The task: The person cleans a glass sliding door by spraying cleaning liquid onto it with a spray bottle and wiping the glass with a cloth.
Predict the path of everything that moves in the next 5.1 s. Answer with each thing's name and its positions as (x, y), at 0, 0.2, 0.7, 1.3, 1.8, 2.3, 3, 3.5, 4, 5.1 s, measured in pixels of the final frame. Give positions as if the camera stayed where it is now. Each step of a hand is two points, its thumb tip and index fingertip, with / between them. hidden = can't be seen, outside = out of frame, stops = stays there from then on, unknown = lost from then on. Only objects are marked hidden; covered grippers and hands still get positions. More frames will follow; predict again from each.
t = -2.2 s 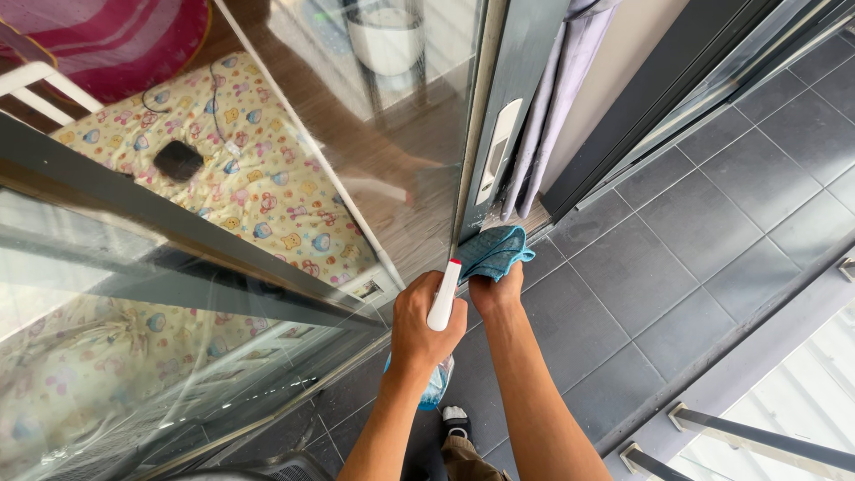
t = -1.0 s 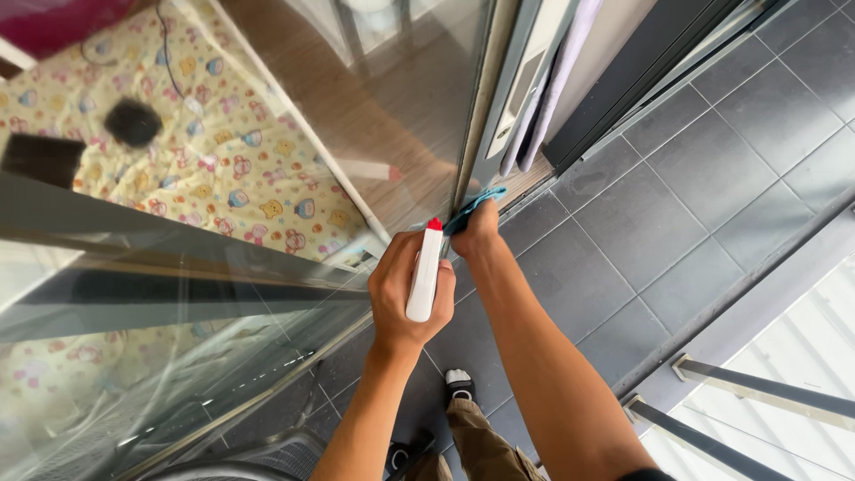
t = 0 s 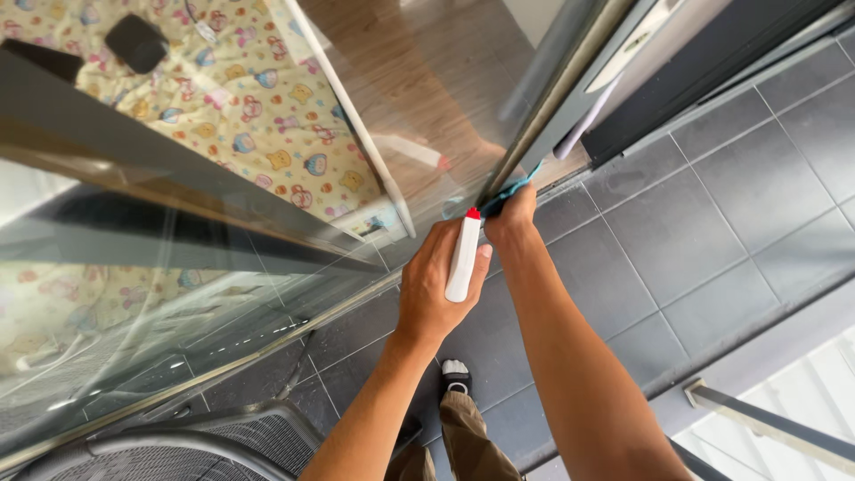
spray bottle with white trigger and red nozzle: (460, 270) (463, 282) (470, 285) (454, 279) (440, 290) (438, 324) (374, 429) outside outside outside
blue cleaning cloth: (509, 192) (507, 198) (505, 209) (481, 216) (467, 226) (477, 219) (414, 231) (378, 219) (377, 222) (367, 190)
left hand: (487, 246)/(474, 221) (491, 259)/(474, 231) (499, 262)/(478, 239) (473, 259)/(457, 243) (456, 268)/(441, 253) (446, 296)/(437, 272) (373, 388)/(360, 368) (287, 434)/(263, 415) (249, 439)/(220, 422) (214, 465)/(185, 433)
right hand: (520, 162)/(497, 155) (519, 182)/(492, 170) (513, 186)/(487, 178) (488, 201)/(466, 190) (487, 189)/(464, 180) (511, 197)/(484, 189) (454, 208)/(419, 207) (396, 229)/(434, 190) (394, 231)/(440, 192) (358, 229)/(479, 129)

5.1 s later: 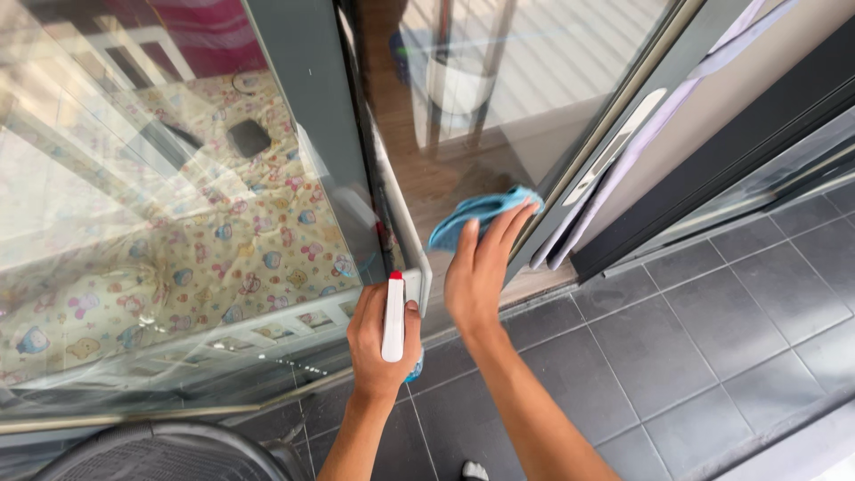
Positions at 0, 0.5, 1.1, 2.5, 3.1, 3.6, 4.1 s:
spray bottle with white trigger and red nozzle: (397, 334) (401, 324) (396, 317) outside outside outside outside
blue cleaning cloth: (481, 216) (509, 205) (494, 262) outside outside outside outside
left hand: (406, 303)/(402, 285) (418, 297)/(411, 279) (401, 314)/(389, 295) outside outside outside outside
right hand: (480, 226)/(524, 205) (526, 202)/(554, 197) (516, 253)/(524, 247) outside outside outside outside

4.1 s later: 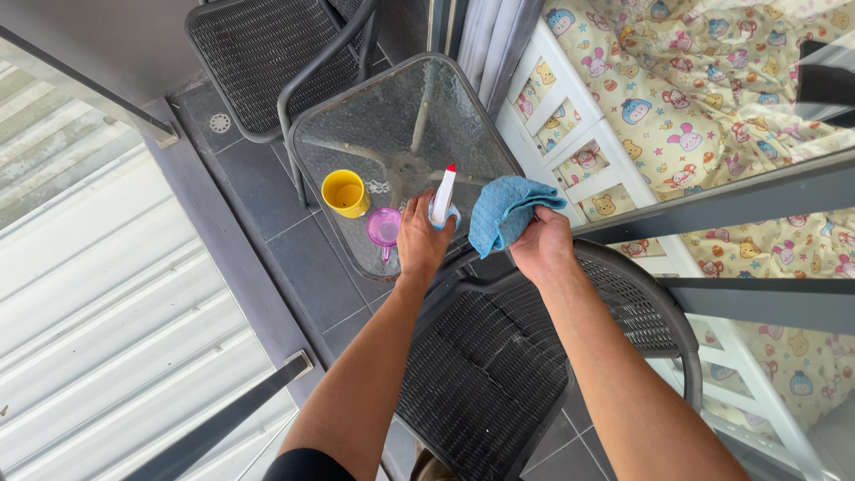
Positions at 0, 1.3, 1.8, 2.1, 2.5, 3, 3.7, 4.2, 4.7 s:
spray bottle with white trigger and red nozzle: (442, 207) (395, 185) stops
blue cleaning cloth: (512, 210) outside outside outside outside outside outside outside outside
left hand: (453, 220)/(431, 189) outside outside outside outside outside outside outside outside
right hand: (540, 201)/(517, 190) outside outside outside outside outside outside outside outside

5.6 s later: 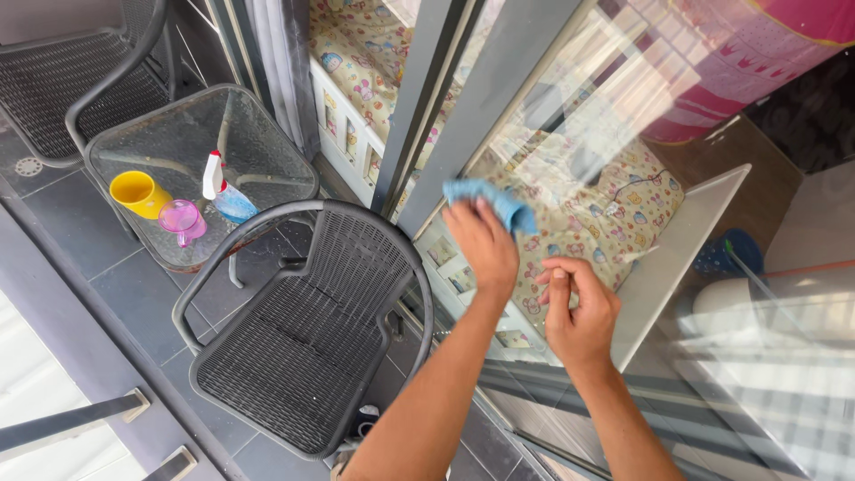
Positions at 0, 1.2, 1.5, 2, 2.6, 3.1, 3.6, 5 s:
blue cleaning cloth: (490, 206) (458, 234) (514, 238) (540, 283) (559, 303) (589, 334) (620, 365) (659, 365)
left hand: (482, 201)/(480, 212) (455, 229)/(454, 234) (505, 234)/(500, 237) (533, 282)/(529, 283) (550, 299)/(545, 300) (584, 332)/(576, 333) (623, 365)/(612, 358) (649, 361)/(638, 363)
right hand: (558, 265)/(549, 260) (565, 304)/(555, 298) (592, 329)/(580, 324) (617, 346)/(606, 341) (638, 394)/(626, 387) (681, 411)/(667, 403) (721, 438)/(705, 426) outside/(786, 476)

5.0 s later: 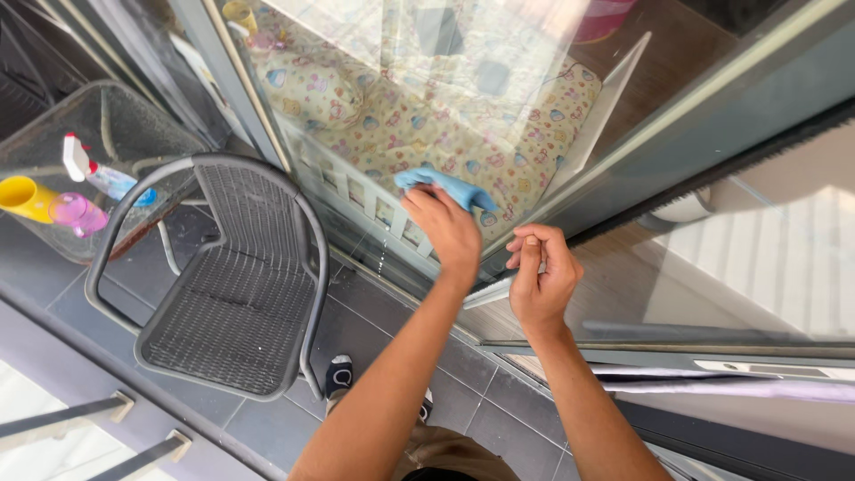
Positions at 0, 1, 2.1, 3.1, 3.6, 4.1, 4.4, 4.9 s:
blue cleaning cloth: (446, 188) (430, 174) (327, 72) (383, 140) (417, 178) (371, 179) (347, 163) (283, 152)
left hand: (434, 186)/(431, 194) (414, 161)/(417, 173) (328, 70)/(317, 72) (380, 139)/(373, 144) (395, 165)/(396, 170) (351, 162)/(355, 175) (340, 156)/(342, 167) (289, 148)/(280, 151)
right hand: (530, 234)/(518, 231) (601, 256)/(585, 248) (489, 188)/(466, 208) (457, 199)/(447, 204) (446, 194)/(444, 197) (439, 211)/(435, 211) (431, 223)/(426, 224) (425, 248)/(417, 250)

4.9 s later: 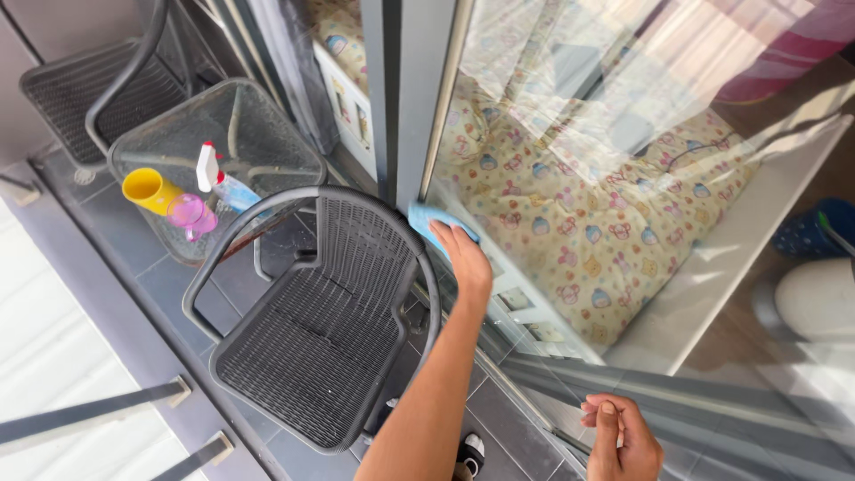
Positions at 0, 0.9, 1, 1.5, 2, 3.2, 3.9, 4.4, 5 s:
blue cleaning cloth: (441, 226) (448, 253) (449, 233) (453, 237) (456, 230) (533, 299) (552, 313) (581, 325) (618, 357)
left hand: (454, 227)/(434, 220) (446, 252)/(462, 253) (448, 231)/(440, 230) (454, 233)/(440, 231) (456, 225)/(441, 225) (526, 291)/(515, 298) (520, 284)/(541, 308) (562, 308)/(566, 317) (605, 350)/(601, 351)
right hand: (609, 404)/(595, 400) (570, 377)/(556, 378) (568, 376)/(556, 378) (560, 381)/(548, 383) (552, 336)/(540, 337) (584, 374)/(571, 378) (574, 333)/(566, 332) (599, 363)/(594, 348) (627, 378)/(631, 375)

